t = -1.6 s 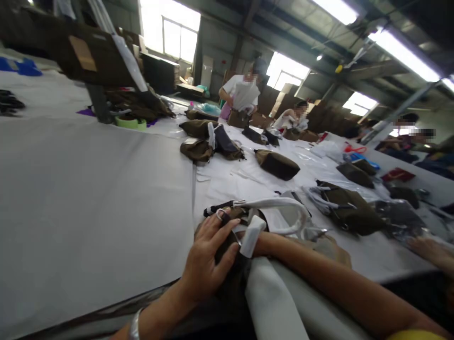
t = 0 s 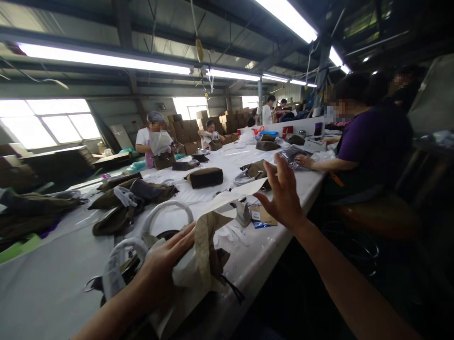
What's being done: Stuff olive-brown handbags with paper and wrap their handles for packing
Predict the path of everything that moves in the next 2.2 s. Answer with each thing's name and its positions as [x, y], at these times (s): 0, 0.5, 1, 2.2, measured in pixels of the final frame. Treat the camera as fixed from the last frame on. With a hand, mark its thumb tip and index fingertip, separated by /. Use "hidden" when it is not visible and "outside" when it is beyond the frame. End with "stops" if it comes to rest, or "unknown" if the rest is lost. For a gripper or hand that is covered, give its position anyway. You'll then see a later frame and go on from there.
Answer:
olive-brown handbag with white-wrapped handles: [145, 288] [143, 315] [161, 319] [158, 319]
off-white stuffing paper sheet: [206, 246] [196, 247] [175, 237] [168, 220]
left hand: [195, 264]/[203, 228] [199, 255]/[189, 203] [173, 234]/[185, 204] [164, 226]/[181, 205]
right hand: [253, 193]/[261, 169] [213, 222]/[174, 238] [173, 305]/[181, 267] [202, 276]/[194, 282]

